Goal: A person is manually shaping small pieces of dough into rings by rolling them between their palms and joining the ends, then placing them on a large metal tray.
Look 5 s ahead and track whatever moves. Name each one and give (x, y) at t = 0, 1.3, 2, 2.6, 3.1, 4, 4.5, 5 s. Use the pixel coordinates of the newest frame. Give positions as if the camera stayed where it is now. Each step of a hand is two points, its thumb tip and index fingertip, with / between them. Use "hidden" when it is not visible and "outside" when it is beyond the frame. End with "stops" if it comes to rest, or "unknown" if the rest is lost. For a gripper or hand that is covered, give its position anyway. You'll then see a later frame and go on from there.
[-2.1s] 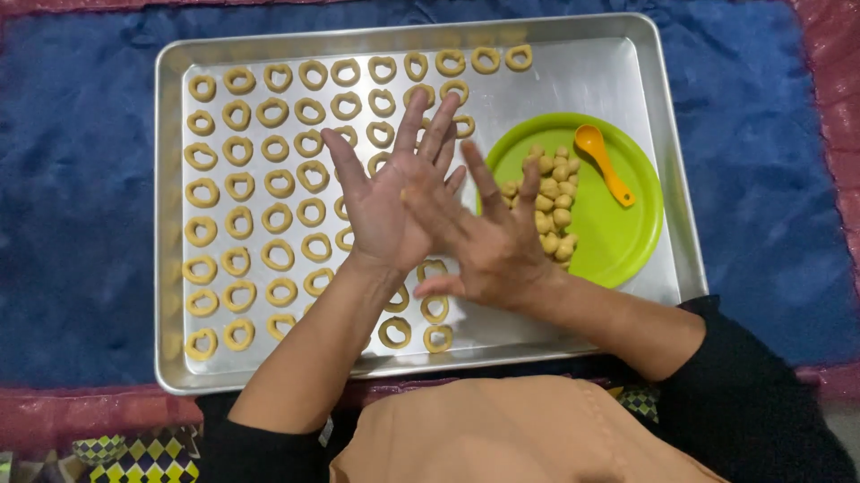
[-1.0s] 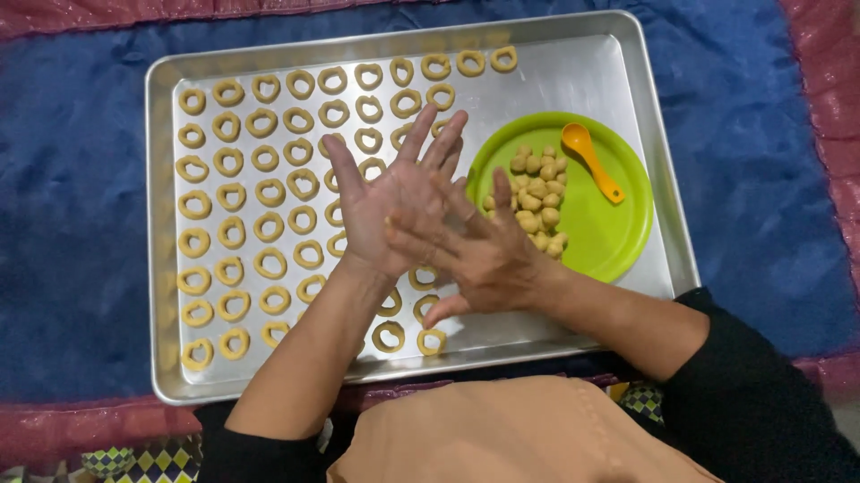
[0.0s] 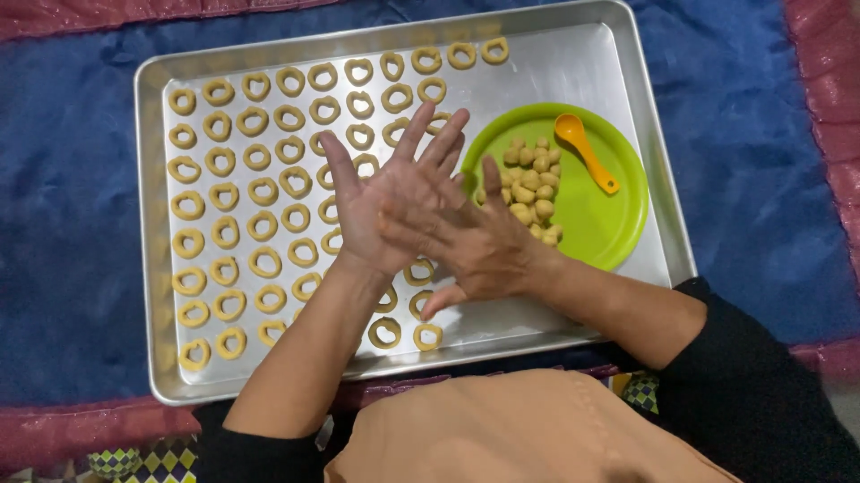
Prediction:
small yellow dough piece: hidden hidden (394, 190) (421, 202) (446, 203) (419, 160) (452, 187) (455, 187)
left hand: (320, 137)/(431, 105) (314, 142)/(426, 101) (314, 145)/(432, 100) (320, 142)/(447, 102) (404, 139)/(467, 143) (385, 130)/(403, 118) (445, 161)/(441, 156) (461, 172)/(455, 165)
right hand: (415, 317)/(381, 227) (395, 303)/(380, 204) (398, 289)/(396, 175) (429, 252)/(425, 142) (445, 169)/(448, 160) (458, 165)/(458, 153) (460, 162)/(471, 139) (452, 177)/(457, 166)

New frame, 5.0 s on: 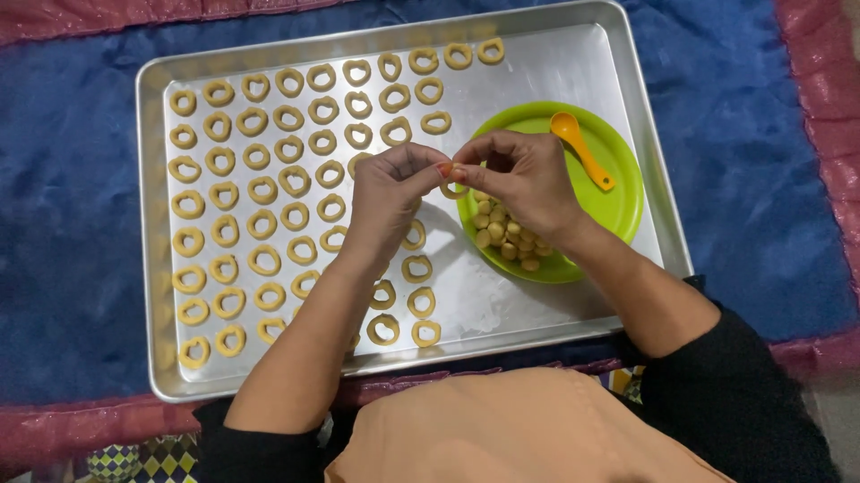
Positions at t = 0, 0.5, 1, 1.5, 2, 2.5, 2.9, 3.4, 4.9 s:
small yellow dough piece: (454, 184) (530, 86) (552, 22) (545, 12) (538, 28) (525, 47) stops
small yellow dough piece: hidden hidden hidden hidden (554, 127) (554, 127) (546, 136) (536, 146) hidden
left hand: (460, 170)/(454, 163) (511, 92)/(511, 62) (529, 11)/outside outside (424, 113)/(424, 98) (412, 141)/(412, 125) (410, 144)/(410, 126) (407, 151)/(409, 136) (293, 144)/(398, 91)
right hand: (451, 175)/(456, 163) (530, 79)/(532, 74) (555, 13)/(552, 16) (552, 5)/(552, 3) (542, 22)/(541, 11) (568, 4)/outside (547, 138)/(539, 130) (545, 168)/(549, 169) (383, 313)/(375, 210)

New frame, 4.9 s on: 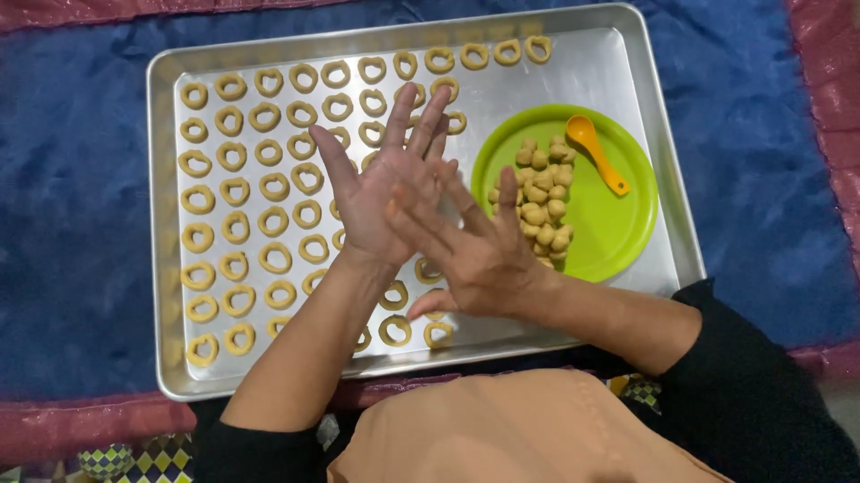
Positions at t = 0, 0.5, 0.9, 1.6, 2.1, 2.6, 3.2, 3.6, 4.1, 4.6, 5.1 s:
small yellow dough piece: hidden hidden (399, 184) (396, 187) (398, 186) (401, 185) (429, 189) (402, 179) stops
left hand: (312, 137)/(416, 86) (308, 137)/(419, 83) (310, 140)/(422, 81) (316, 134)/(426, 86) (323, 129)/(429, 94) (320, 137)/(436, 89) (321, 131)/(440, 89) stops
right hand: (396, 308)/(390, 204) (407, 318)/(391, 212) (398, 282)/(400, 177) (407, 286)/(396, 189) (412, 309)/(390, 213) (407, 287)/(402, 176) (431, 246)/(438, 132) (410, 280)/(401, 179) (405, 311)/(385, 216) (403, 297)/(392, 198) (405, 278)/(405, 167)

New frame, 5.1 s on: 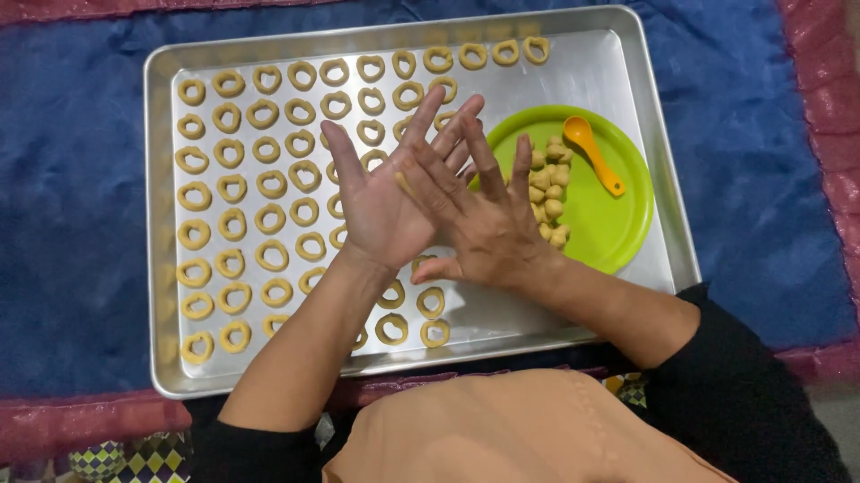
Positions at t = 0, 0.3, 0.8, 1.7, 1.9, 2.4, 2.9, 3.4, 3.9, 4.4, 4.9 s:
small yellow dough piece: (403, 181) (423, 197) (441, 212) (430, 149) (424, 143) (461, 165) (463, 172) (517, 107) (567, 42) (568, 34) (574, 42)
left hand: (322, 128)/(444, 90) (323, 127)/(453, 91) (358, 133)/(470, 103) (412, 122)/(426, 129) (394, 119)/(407, 120) (444, 147)/(438, 139) (459, 164)/(457, 158) (442, 157)/(443, 125) (424, 152)/(426, 125) (424, 154)/(425, 130) (430, 152)/(433, 131)
right hand: (402, 277)/(402, 166) (425, 255)/(423, 147) (436, 201)/(436, 194) (434, 189)/(446, 168) (460, 168)/(460, 148) (475, 140)/(485, 135) (454, 161)/(462, 151) (515, 102)/(518, 97) (571, 35)/(568, 33) (576, 19)/(578, 17) (562, 139)/(559, 129)

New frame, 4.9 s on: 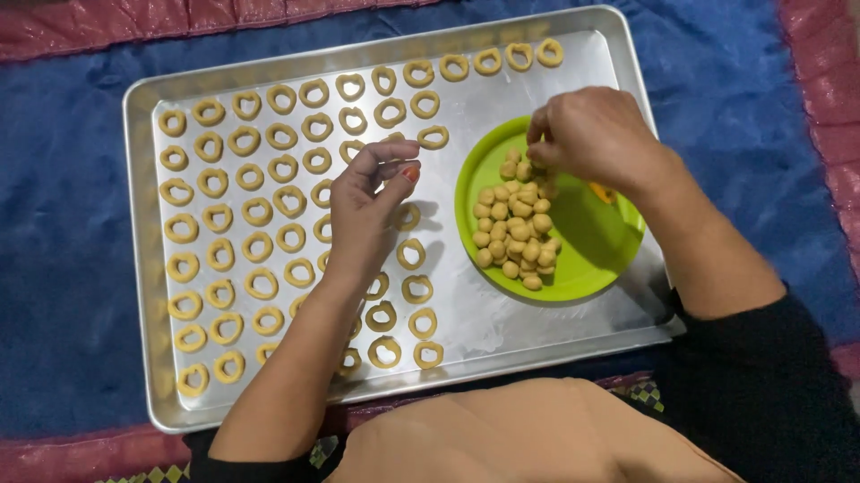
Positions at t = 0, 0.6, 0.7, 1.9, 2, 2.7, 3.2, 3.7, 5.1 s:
small yellow dough piece: (509, 169) (507, 172) (463, 195) (443, 180) (439, 174) (410, 194) (388, 208) hidden (389, 222)
small yellow dough ball: (513, 157) (511, 161) (470, 186) (471, 156) (483, 155) (512, 164) stops
left hand: (413, 175)/(414, 154) (430, 179)/(435, 161) (395, 157)/(442, 141) (441, 182)/(439, 165) (428, 176)/(433, 159) (305, 169)/(370, 106) (280, 186)/(364, 106) (280, 182)/(375, 104) (303, 173)/(415, 121)
right hand: (546, 152)/(543, 141) (520, 163)/(515, 153) (472, 188)/(464, 177) (468, 168)/(466, 160) (483, 166)/(476, 153) (394, 344)/(379, 232) (387, 304)/(392, 197) (393, 347)/(377, 246) (400, 313)/(386, 208)

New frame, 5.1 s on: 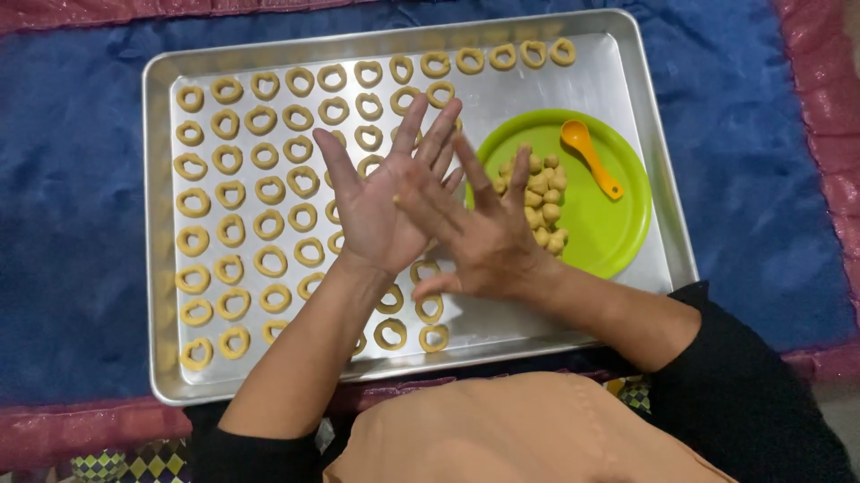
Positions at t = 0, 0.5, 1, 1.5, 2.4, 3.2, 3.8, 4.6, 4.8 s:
small yellow dough piece: (398, 200) hidden hidden hidden hidden hidden (428, 203) (425, 164) (425, 157)
left hand: (316, 143)/(430, 98) (310, 133)/(423, 101) (320, 139)/(436, 101) (320, 139)/(435, 103) (318, 141)/(431, 99) (318, 138)/(430, 101) (352, 140)/(461, 106) (411, 132)/(424, 134) (406, 127)/(419, 126)
right hand: (405, 293)/(396, 186) (398, 310)/(377, 218) (404, 308)/(388, 213) (408, 300)/(391, 200) (406, 312)/(387, 211) (402, 302)/(383, 206) (418, 227)/(410, 179) (434, 192)/(451, 169) (443, 186)/(450, 173)

